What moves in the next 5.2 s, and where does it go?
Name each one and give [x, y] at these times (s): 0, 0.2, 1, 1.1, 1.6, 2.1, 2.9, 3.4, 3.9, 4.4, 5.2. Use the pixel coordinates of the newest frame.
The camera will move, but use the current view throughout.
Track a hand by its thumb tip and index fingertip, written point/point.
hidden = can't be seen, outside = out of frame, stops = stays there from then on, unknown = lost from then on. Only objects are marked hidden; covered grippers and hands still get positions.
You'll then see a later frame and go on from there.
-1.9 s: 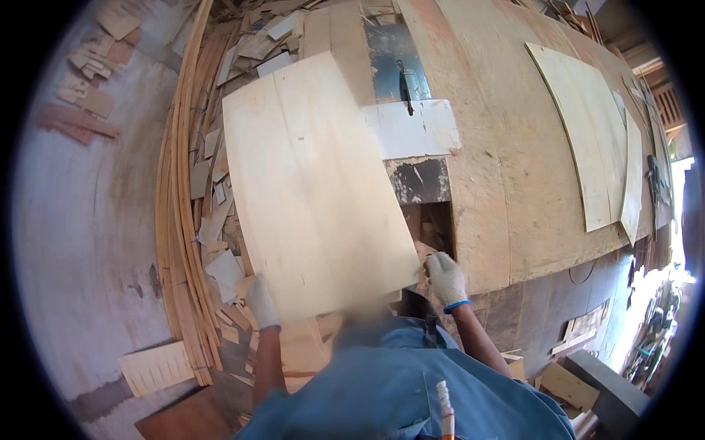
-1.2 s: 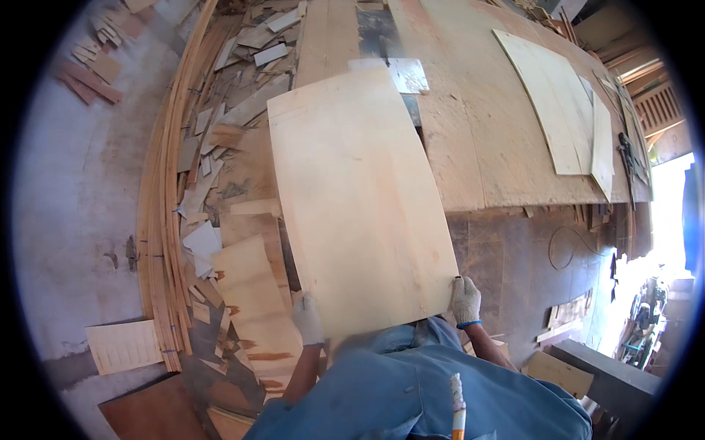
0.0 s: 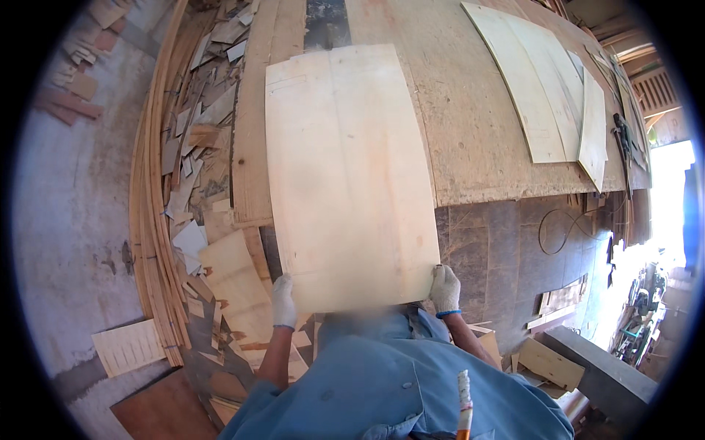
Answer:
pale plywood board with slots: [352, 176] [351, 178] [354, 174] [354, 174] [350, 172] [350, 170] [347, 157] [346, 146] [346, 130] [337, 102] [333, 72]
left hand: [287, 279]/[290, 276] [285, 279]/[289, 278] [290, 281]/[293, 278] [290, 281]/[294, 279] [285, 279]/[292, 283] [284, 278]/[290, 279] [278, 261]/[286, 258] [279, 256]/[292, 256] [272, 226]/[287, 232] [266, 183]/[280, 189] [270, 146]/[282, 152]
right hand: [436, 270]/[435, 273] [431, 279]/[431, 280] [437, 276]/[437, 276] [437, 274]/[437, 277] [436, 274]/[435, 278] [436, 274]/[434, 277] [432, 249]/[431, 254] [433, 238]/[432, 241] [430, 213]/[429, 213] [422, 172]/[422, 167] [419, 132]/[420, 130]

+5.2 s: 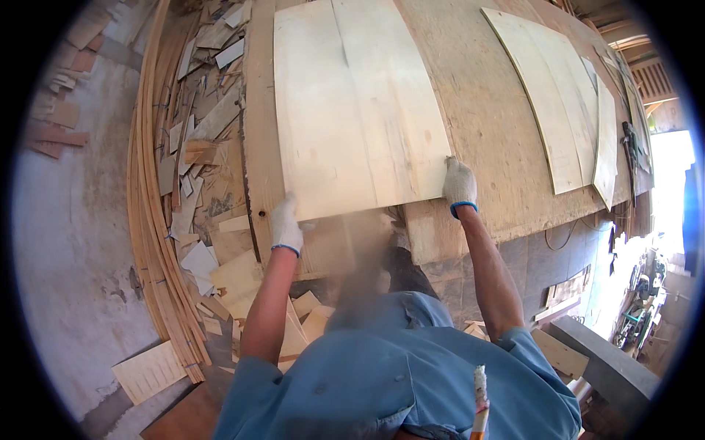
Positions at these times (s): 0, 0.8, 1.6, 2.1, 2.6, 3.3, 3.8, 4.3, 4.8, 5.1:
pale plywood board with slots: [355, 101] [348, 64] [342, 48] [336, 46] [305, 17] [305, 19] [280, 79] [325, 145] [317, 157] [284, 170]
plain pale plywood strip: hidden hidden hidden hidden [368, 14] [377, 19] [516, 71] [521, 84] stops
left hand: [291, 192]/[304, 194] [284, 138]/[298, 143] [281, 95]/[293, 104] [280, 74]/[293, 81] [278, 70]/[285, 75] [273, 65]/[283, 71] [253, 162]/[265, 164] [359, 256]/[348, 242] [316, 268]/[334, 252] [308, 288]/[320, 278]
right hand: [449, 167]/[449, 163] [441, 120]/[438, 114] [430, 82]/[428, 78] [424, 63]/[426, 59] [412, 46]/[416, 48] [432, 43]/[430, 51] [552, 135]/[553, 135] [420, 212]/[410, 214] [401, 215]/[394, 221] [354, 273]/[349, 274]

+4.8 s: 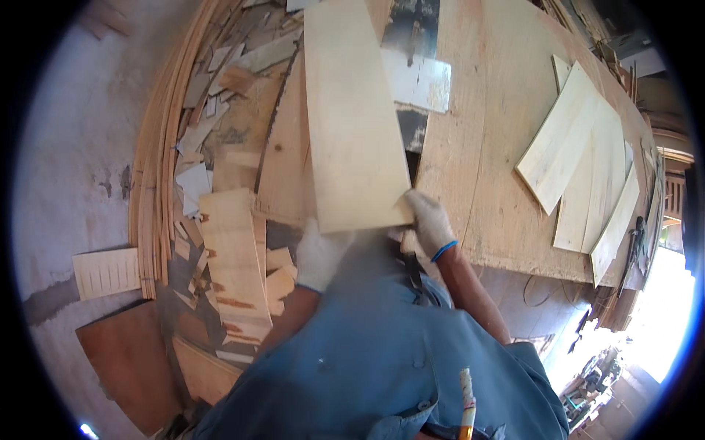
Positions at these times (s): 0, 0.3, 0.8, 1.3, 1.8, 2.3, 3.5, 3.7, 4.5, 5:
pale plywood board with slots: [352, 115] [316, 117] [269, 168] [261, 147] [260, 148] [332, 112] [330, 84] [331, 82] [337, 65] [343, 56]
left hand: [310, 218]/[331, 210] [293, 237]/[307, 231] [210, 278]/[219, 271] [214, 265]/[220, 262] [202, 255]/[207, 258] [197, 145]/[199, 141] [306, 104]/[308, 107] [306, 103]/[309, 106] [311, 85]/[312, 89] [313, 76]/[313, 80]
right hand: [409, 199]/[400, 203] [343, 237]/[337, 237] [358, 168]/[367, 164] [307, 71]/[317, 63] [315, 63]/[330, 66] [447, 144]/[446, 147] [425, 115]/[434, 111] [426, 113]/[436, 109] [430, 95]/[438, 92] [429, 82]/[436, 79]

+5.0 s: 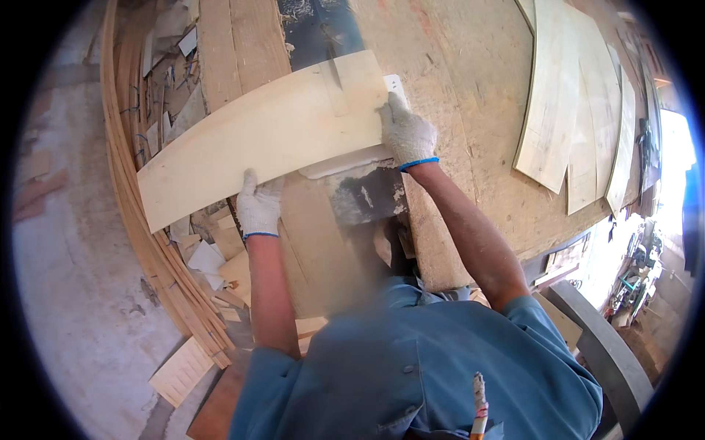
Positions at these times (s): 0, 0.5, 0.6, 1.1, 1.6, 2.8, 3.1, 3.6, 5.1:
pale plywood board with slots: [264, 132] [266, 140] [261, 128] [259, 114] [278, 182] [278, 146] [274, 136] [266, 113] [432, 145]
left hand: [249, 170]/[251, 165] [253, 177]/[256, 171] [248, 165]/[252, 160] [243, 145]/[248, 144] [273, 217]/[276, 207] [265, 179]/[272, 175] [262, 167]/[267, 163] [254, 139]/[260, 137] [299, 250]/[321, 243]
right hand: [381, 112]/[387, 97] [386, 118]/[392, 107] [382, 106]/[389, 97] [380, 90]/[387, 81] [405, 161]/[411, 146] [404, 126]/[409, 114] [401, 114]/[405, 106] [392, 83]/[397, 82] [535, 161]/[523, 155]

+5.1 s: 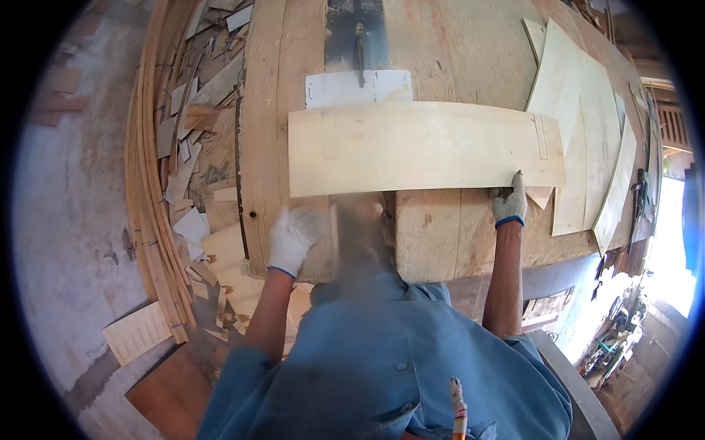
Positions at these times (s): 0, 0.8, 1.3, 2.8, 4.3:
pale plywood board with slots: [430, 146] [451, 124] [444, 120] [439, 78] [458, 127]
left hand: [286, 207]/[309, 207] [327, 154]/[334, 160] [322, 152]/[330, 159] [319, 97]/[324, 107] [334, 154]/[343, 162]
right hand: [524, 174]/[513, 169] [530, 158]/[527, 155] [534, 150]/[525, 149] [530, 113]/[523, 113] [542, 159]/[535, 159]

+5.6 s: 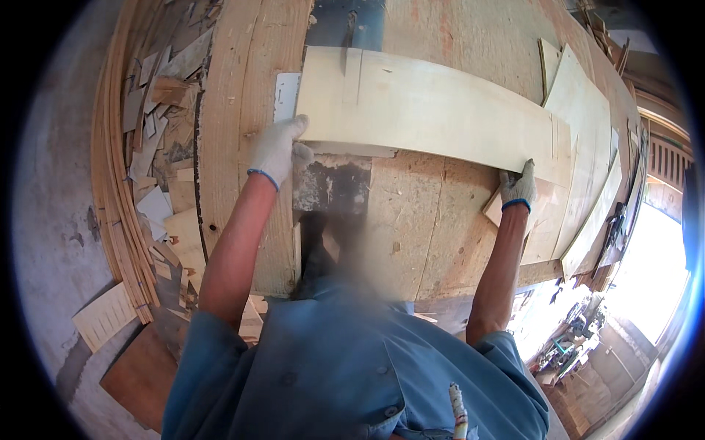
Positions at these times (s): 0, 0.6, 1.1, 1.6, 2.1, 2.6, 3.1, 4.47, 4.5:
pale plywood board with slots: [446, 112] [446, 88] [448, 222] [440, 248] [488, 285] [543, 292] [533, 280] [498, 322] [508, 331]
left hand: [304, 116]/[310, 124] [307, 90]/[310, 99] [291, 242]/[299, 238] [289, 228]/[299, 219] [363, 209]/[371, 184] [564, 327]/[564, 314] [563, 416]/[562, 411] [489, 350]/[493, 346] [502, 356]/[505, 352]
right hand: [531, 161]/[522, 156] [532, 139]/[523, 135] [504, 245]/[497, 238] [468, 279]/[462, 276] [496, 321]/[483, 314] [536, 314]/[529, 307] [528, 310]/[521, 307] [429, 344]/[428, 336] [440, 346]/[438, 338]

